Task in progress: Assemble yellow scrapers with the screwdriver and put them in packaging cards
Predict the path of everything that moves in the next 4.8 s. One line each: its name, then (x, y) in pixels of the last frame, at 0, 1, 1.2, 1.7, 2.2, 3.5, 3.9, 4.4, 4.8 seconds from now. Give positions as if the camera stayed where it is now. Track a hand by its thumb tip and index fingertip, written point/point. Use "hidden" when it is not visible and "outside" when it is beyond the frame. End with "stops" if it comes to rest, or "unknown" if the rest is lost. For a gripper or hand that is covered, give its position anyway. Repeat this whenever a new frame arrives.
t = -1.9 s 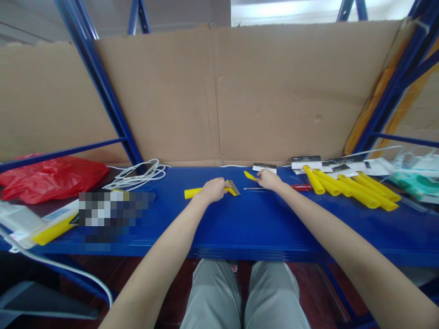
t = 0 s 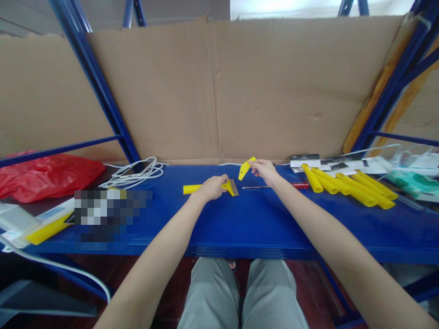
yellow scraper: (208, 188) (207, 188) (208, 188) (208, 188) (208, 186) (213, 178) (215, 184) stops
yellow blade clamp plate: (246, 167) (233, 186) (232, 186) (232, 187) (233, 187) (239, 176) (238, 180) (240, 179) (243, 182)
left hand: (224, 191)/(227, 183) (224, 191)/(229, 182) (224, 191)/(229, 182) (223, 190)/(230, 184) (224, 188)/(230, 186) (230, 178)/(235, 180) (230, 184)/(238, 175) (232, 184)/(240, 176) (235, 185)/(242, 177)
right hand: (249, 162)/(249, 166) (232, 179)/(232, 173) (233, 180)/(232, 173) (233, 181)/(233, 175) (236, 178)/(235, 176) (239, 171)/(241, 172) (237, 176)/(241, 175) (264, 169)/(260, 168) (266, 175)/(260, 172)

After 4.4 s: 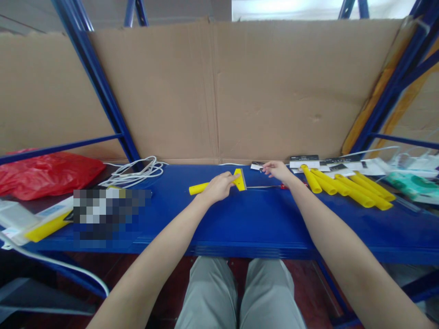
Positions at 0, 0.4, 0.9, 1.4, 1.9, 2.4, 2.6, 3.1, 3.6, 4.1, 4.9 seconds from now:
yellow blade clamp plate: (239, 179) (243, 181) (244, 182) (247, 184) (247, 185) (247, 186) stops
left hand: (232, 183)/(239, 176) (235, 185)/(242, 177) (237, 185)/(244, 177) (238, 187)/(248, 180) (238, 187)/(247, 180) (239, 188)/(248, 182) (238, 188)/(248, 183) stops
right hand: (264, 170)/(259, 168) (266, 176)/(259, 172) (264, 176)/(260, 174) (264, 179)/(261, 181) (266, 176)/(263, 178) (263, 178)/(261, 182) (257, 174)/(255, 177) (251, 171)/(250, 173) (247, 176)/(248, 179) stops

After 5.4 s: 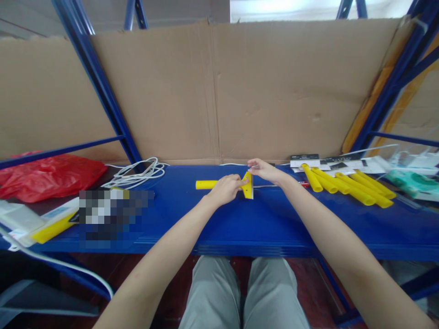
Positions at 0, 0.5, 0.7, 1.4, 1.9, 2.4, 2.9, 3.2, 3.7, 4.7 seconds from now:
yellow scraper: (220, 185) (216, 183) (216, 185) (211, 185) (212, 184) (214, 185) (214, 185) (215, 185) (209, 181) (220, 198)
yellow blade clamp plate: (248, 186) (242, 179) (242, 179) (237, 180) (236, 174) (238, 176) (239, 176) (239, 176) (227, 167) (228, 177)
left hand: (239, 186)/(248, 183) (234, 182)/(241, 177) (233, 183)/(239, 171) (231, 180)/(234, 176) (231, 177)/(237, 172) (234, 178)/(239, 174) (235, 179)/(240, 175) (235, 179)/(240, 175) (229, 170)/(230, 165) (231, 179)/(231, 177)
right hand: (249, 171)/(246, 165) (242, 181)/(242, 177) (241, 181)/(242, 177) (237, 182)/(239, 179) (279, 175)/(271, 171) (277, 175)/(269, 171) (273, 174)/(269, 173) (272, 176)/(270, 176) (267, 178)/(269, 182) (252, 171)/(256, 177)

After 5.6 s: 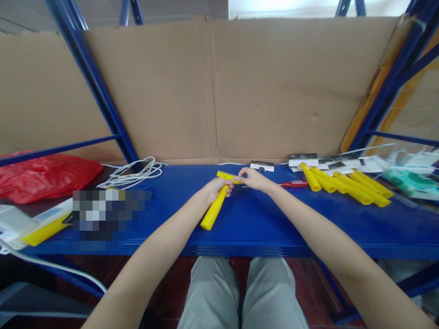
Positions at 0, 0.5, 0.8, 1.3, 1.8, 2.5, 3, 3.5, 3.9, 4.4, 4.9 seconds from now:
yellow blade clamp plate: (230, 178) (229, 178) (230, 178) (230, 176) (227, 174) (221, 175) (220, 175) (224, 176) stops
red-handled screwdriver: (280, 186) (280, 186) (280, 186) (280, 186) (276, 186) (277, 186) (273, 180) (271, 177) stops
left hand: (234, 182)/(235, 180) (234, 182)/(234, 181) (234, 183)/(235, 181) (233, 180)/(233, 179) (231, 178)/(230, 177) (226, 179)/(226, 177) (226, 181)/(225, 180) (229, 181)/(229, 181) stops
right hand: (235, 178)/(239, 179) (233, 180)/(235, 181) (233, 180)/(238, 181) (243, 167)/(244, 171) (276, 184)/(276, 183) (284, 188)/(284, 186) (282, 182)/(283, 179) (278, 180)/(278, 177) stops

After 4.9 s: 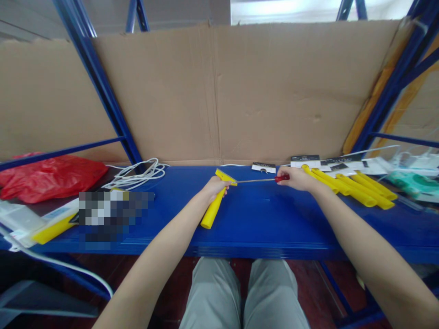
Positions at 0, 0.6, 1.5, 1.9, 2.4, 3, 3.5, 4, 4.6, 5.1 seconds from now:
red-handled screwdriver: (272, 179) (272, 181) (270, 184) (269, 186) (267, 187) (264, 184) (261, 182) stops
left hand: (231, 183)/(230, 184) (230, 182)/(229, 182) (229, 182)/(229, 181) (228, 182)/(228, 183) (227, 181)/(227, 184) (225, 183)/(224, 186) (223, 187)/(221, 187) stops
right hand: (279, 182)/(280, 179) (276, 185)/(279, 182) (275, 190)/(279, 186) (273, 193)/(278, 191) (272, 193)/(279, 197) (271, 188)/(275, 186) (267, 185)/(269, 186) stops

